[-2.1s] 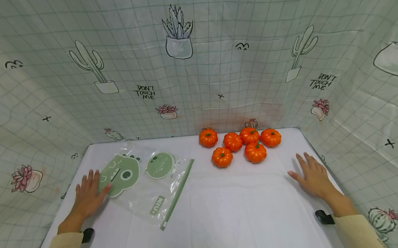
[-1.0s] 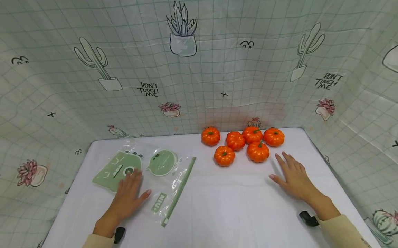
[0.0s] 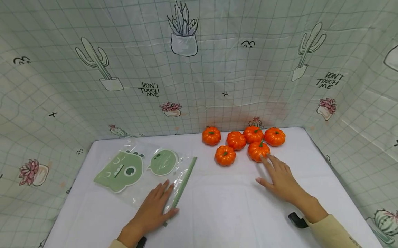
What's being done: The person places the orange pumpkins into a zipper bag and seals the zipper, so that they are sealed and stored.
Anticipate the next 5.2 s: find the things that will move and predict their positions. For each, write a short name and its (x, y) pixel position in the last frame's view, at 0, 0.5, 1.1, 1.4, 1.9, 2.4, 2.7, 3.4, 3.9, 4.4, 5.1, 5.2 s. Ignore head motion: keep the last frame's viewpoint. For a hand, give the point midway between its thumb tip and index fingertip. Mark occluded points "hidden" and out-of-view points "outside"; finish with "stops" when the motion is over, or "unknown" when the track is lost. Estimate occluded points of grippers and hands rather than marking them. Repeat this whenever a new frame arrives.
right hand: (260, 168) (255, 170) (249, 171) (246, 170) (241, 167) (236, 166) (236, 166) (236, 166) (236, 162) (234, 159) (228, 157) (227, 157)

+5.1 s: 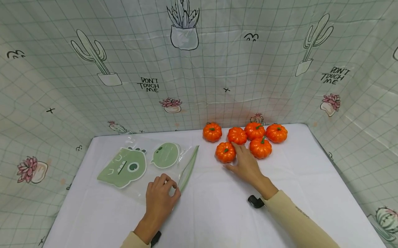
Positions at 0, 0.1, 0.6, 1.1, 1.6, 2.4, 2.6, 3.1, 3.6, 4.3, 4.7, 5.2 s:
small orange pumpkin: (226, 153) (226, 153) (221, 158) (208, 170) (198, 175) (193, 176) (193, 176) (194, 176) (188, 175) (184, 172) (181, 169) (180, 168)
left hand: (178, 187) (178, 187) (177, 187) (178, 187) (180, 187) (182, 184) (183, 184) (182, 184) (184, 183) stops
right hand: (229, 154) (228, 153) (224, 157) (210, 170) (201, 175) (195, 175) (194, 175) (199, 175) (194, 174) (190, 171) (190, 170) (204, 166)

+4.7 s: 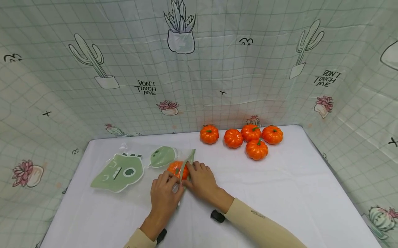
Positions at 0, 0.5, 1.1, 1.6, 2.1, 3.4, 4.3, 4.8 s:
small orange pumpkin: (257, 150) (257, 150) (257, 150) (257, 150) (256, 150) (247, 155) (212, 174) (200, 177)
right hand: (187, 172) (202, 168) (231, 158) (252, 153) (258, 150) (250, 156) (215, 174) (203, 177)

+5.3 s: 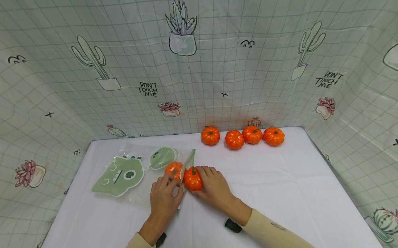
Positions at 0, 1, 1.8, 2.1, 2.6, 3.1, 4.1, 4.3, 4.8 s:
small orange pumpkin: (194, 179) (189, 178) (184, 177) (182, 177) (180, 179) (176, 178) stops
right hand: (196, 179) (192, 178) (190, 178) (187, 178) (187, 179) (204, 162) (212, 141) (211, 138) (213, 136)

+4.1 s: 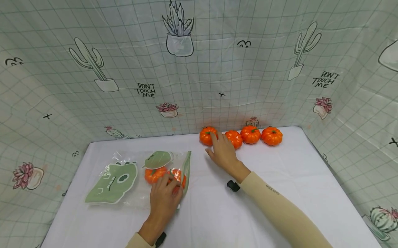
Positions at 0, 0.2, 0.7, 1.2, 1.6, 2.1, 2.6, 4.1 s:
small orange pumpkin: (208, 136) (208, 136) (208, 136) (208, 137) (203, 142) (203, 158) (202, 174) (188, 180)
right hand: (210, 141) (210, 138) (211, 137) (210, 137) (206, 142) (206, 158) (206, 175) (191, 179)

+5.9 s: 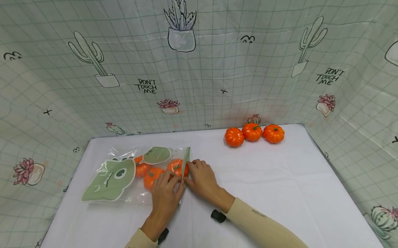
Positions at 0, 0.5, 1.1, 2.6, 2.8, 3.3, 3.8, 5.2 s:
small orange pumpkin: (234, 137) (234, 137) (234, 137) (233, 137) (232, 137) (230, 138) (217, 152) (187, 174)
right hand: (188, 169) (196, 165) (219, 152) (236, 138) (234, 137) (232, 138) (220, 153) (188, 172)

